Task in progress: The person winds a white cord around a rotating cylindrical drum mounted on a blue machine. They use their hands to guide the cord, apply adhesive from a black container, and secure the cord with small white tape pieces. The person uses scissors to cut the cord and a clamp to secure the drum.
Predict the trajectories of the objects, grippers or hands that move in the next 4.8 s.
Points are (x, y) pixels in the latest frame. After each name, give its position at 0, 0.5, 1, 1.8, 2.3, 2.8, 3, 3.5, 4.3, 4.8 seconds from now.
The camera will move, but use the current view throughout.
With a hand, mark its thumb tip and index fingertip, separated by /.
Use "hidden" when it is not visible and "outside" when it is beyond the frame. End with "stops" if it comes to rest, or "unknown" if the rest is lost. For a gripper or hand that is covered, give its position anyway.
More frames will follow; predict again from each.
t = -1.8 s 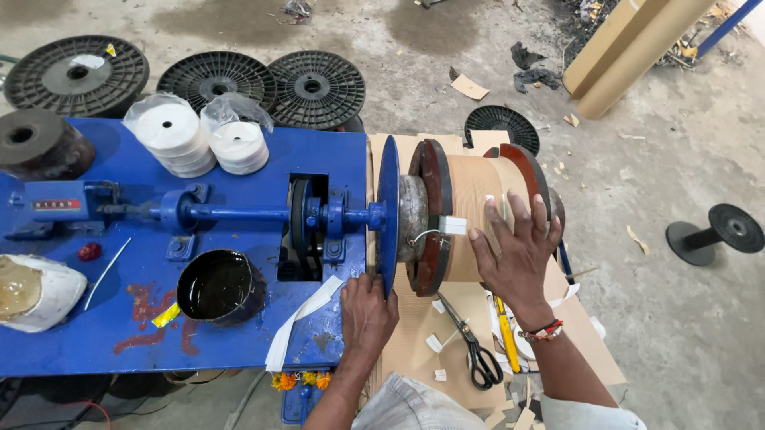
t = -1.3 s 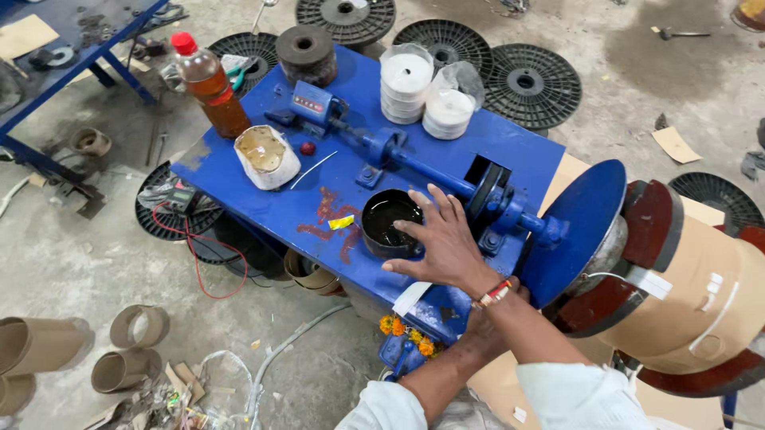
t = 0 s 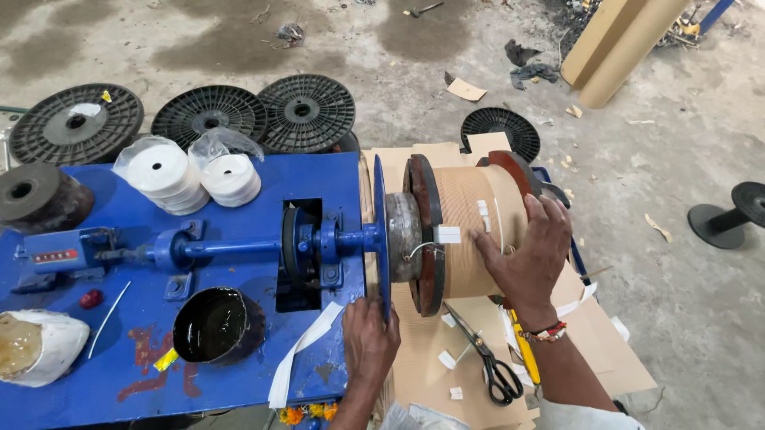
red slotted end plate: (521, 191) (521, 191) (521, 191) (521, 191) (521, 191) (521, 191) (521, 191) (521, 191) (521, 191) (532, 230)
left hand: (390, 308)/(381, 303) (393, 317)/(384, 314) (392, 315)/(383, 312) (394, 312)/(384, 309) (399, 295)/(386, 278) (416, 240)/(411, 236) (415, 253)/(410, 249) (406, 239)/(404, 240) (405, 213)/(400, 208) (399, 252)/(375, 242)
right hand: (479, 232)/(526, 199) (499, 248)/(491, 231) (488, 257)/(501, 232) (479, 261)/(490, 227) (464, 326)/(493, 274) (471, 317)/(494, 258) (471, 317)/(493, 252) (470, 318)/(492, 251) (456, 322)/(480, 250) (490, 361)/(489, 332)

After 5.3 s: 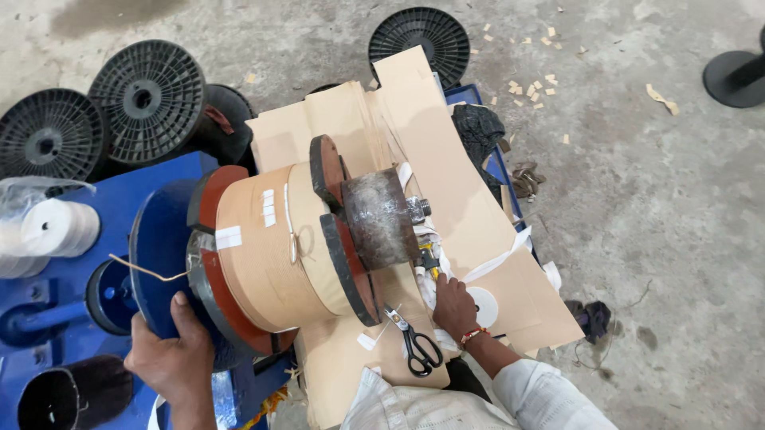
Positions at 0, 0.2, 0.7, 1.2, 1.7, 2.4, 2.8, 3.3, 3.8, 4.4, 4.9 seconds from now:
paper-wrapped wound coil: (285, 248) (281, 250) (286, 255) (279, 260) (277, 257) (277, 262) (283, 259) (274, 276) (273, 272) (278, 281) (267, 278)
yellow-handled pipe wrench: (435, 272) (434, 278) (462, 315) (470, 324) (441, 289) (451, 285) (424, 290) (418, 282) (436, 310) (463, 304) (449, 326)
red slotted end plate: (344, 229) (339, 242) (307, 278) (313, 273) (320, 268) (314, 270) (332, 256) (319, 283) (321, 273) (331, 271) (324, 261)
red slotted end plate: (222, 263) (225, 267) (230, 276) (218, 276) (214, 272) (213, 278) (222, 273) (213, 291) (217, 287) (220, 293) (210, 292)
blue spindle disc: (167, 265) (171, 276) (173, 283) (170, 280) (170, 277) (170, 279) (187, 276) (175, 285) (182, 279) (196, 280) (186, 281)
left hand: (178, 296)/(171, 316) (176, 297)/(168, 313) (167, 308)/(160, 319) (162, 299)/(156, 312) (156, 287)/(150, 301) (155, 280)/(145, 292) (159, 222)/(137, 234) (154, 293)/(156, 320) (190, 331)/(196, 351) (223, 355)/(216, 361) (208, 345)/(201, 356)
right hand: (436, 293)/(438, 274) (435, 295)/(441, 274) (446, 322)/(452, 335) (459, 331)/(456, 348) (432, 300)/(442, 314) (433, 287)/(445, 295) (418, 272)/(415, 295) (417, 264)/(409, 281) (439, 280)/(434, 303) (446, 281)/(463, 291) (439, 262)/(444, 244)

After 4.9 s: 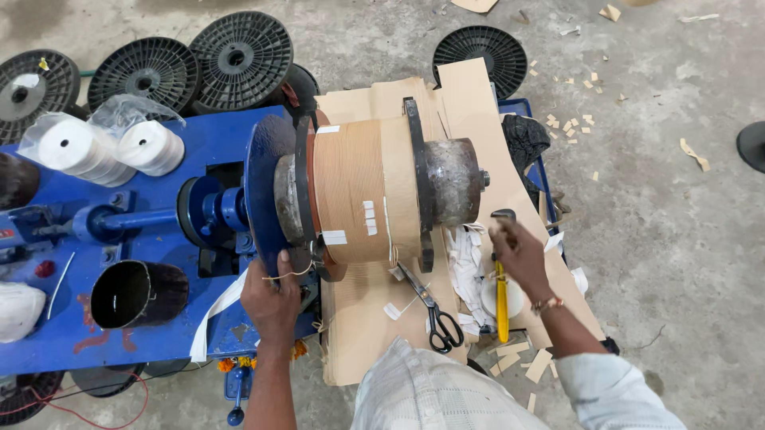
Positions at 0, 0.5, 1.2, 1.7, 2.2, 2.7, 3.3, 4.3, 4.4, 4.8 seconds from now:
steel nut: (483, 179) (492, 167) hidden hidden hidden (501, 155) (500, 166) (493, 175) (495, 174) (453, 246)
blue spindle disc: (269, 199) (286, 194) (291, 186) (287, 174) (296, 188) (290, 189) (289, 193) (279, 198) stops
left hand: (283, 252)/(274, 262) (287, 224)/(283, 230) (298, 247)/(293, 245) (295, 241)/(289, 245) (296, 248)/(291, 253) (297, 250)/(291, 259) (299, 253)/(293, 258) (295, 261)/(294, 265) stops
right hand: (490, 228)/(496, 215) (483, 163)/(473, 155) (485, 161)/(477, 148) (455, 125)/(449, 122) (494, 129)/(475, 141) (508, 132)/(486, 145) (501, 139)/(476, 153) (497, 140)/(473, 167) (499, 142)/(472, 165) (450, 253)/(449, 229)

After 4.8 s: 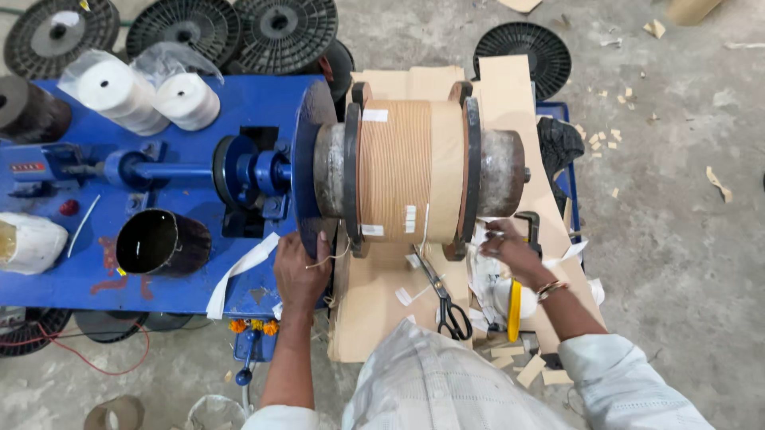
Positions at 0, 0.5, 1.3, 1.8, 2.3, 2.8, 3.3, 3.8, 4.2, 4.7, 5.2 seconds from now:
steel nut: (474, 239) (418, 307) (418, 307) (418, 307) (423, 308) (470, 295) (466, 282) hidden hidden hidden hidden
thick steel spacer cylinder: (500, 173) (500, 173) (598, 175) (541, 153) (518, 171) stops
red slotted end plate: (470, 171) (470, 171) (470, 171) (470, 171) (470, 171) (470, 171) (470, 171) (492, 169) (528, 172) (580, 267) (441, 281)
left hand: (322, 234)/(318, 239) (318, 236)/(314, 240) (319, 234)/(314, 230) (330, 230)/(318, 225) (327, 233)/(316, 232) (322, 234)/(307, 225) (354, 282)/(334, 260) (513, 207)/(483, 151) (548, 193)/(525, 137) (542, 289)/(518, 260) (409, 308)/(400, 300)
right hand: (473, 246)/(475, 222) (454, 271)/(457, 247) (623, 188)/(606, 164) (515, 154)/(568, 124) (431, 298)/(426, 279) (455, 292)/(453, 276) (459, 249)/(448, 249) (477, 202)/(458, 197) (492, 225)/(486, 225) (616, 325)/(605, 305) (496, 300)/(498, 284)

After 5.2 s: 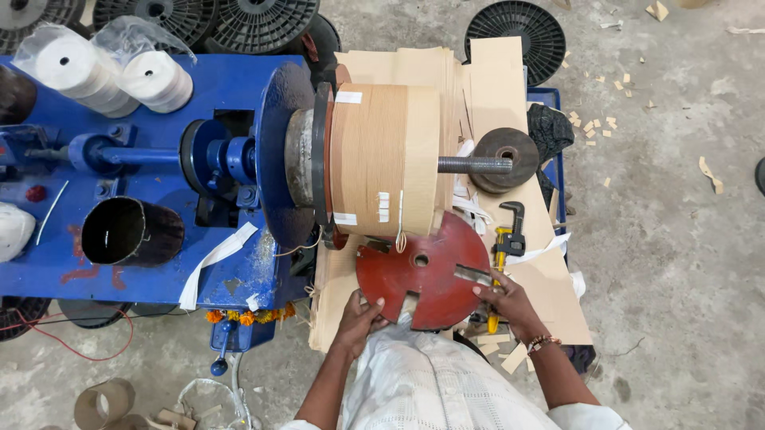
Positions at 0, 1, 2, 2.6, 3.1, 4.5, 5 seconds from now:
paper-wrapped wound coil: (385, 159) (385, 159) (385, 159) (382, 156) (383, 153) (517, 157) (534, 152)
brown wooden core block: hidden hidden hidden hidden hidden (453, 134) (479, 134)
left hand: (388, 295)/(380, 286) (335, 251)/(323, 236) (339, 236)/(333, 216) (341, 87)/(329, 81) (335, 144)/(333, 127) (496, 211)/(466, 165) (525, 209)/(492, 173)
right hand: (475, 288)/(479, 271) (520, 141)/(510, 159) (512, 175)/(508, 149) (550, 134)/(546, 129) (439, 114)/(429, 136) (519, 124)/(491, 126) (528, 133)/(500, 135)

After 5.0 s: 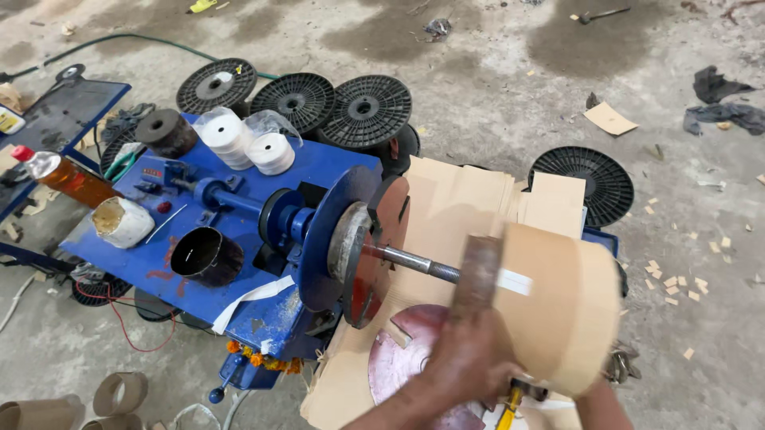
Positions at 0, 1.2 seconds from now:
paper-wrapped wound coil: (552, 308) outside
brown wooden core block: (478, 281) (474, 319)
left hand: (513, 369)/(488, 320) outside
right hand: (550, 286)/(524, 279) outside

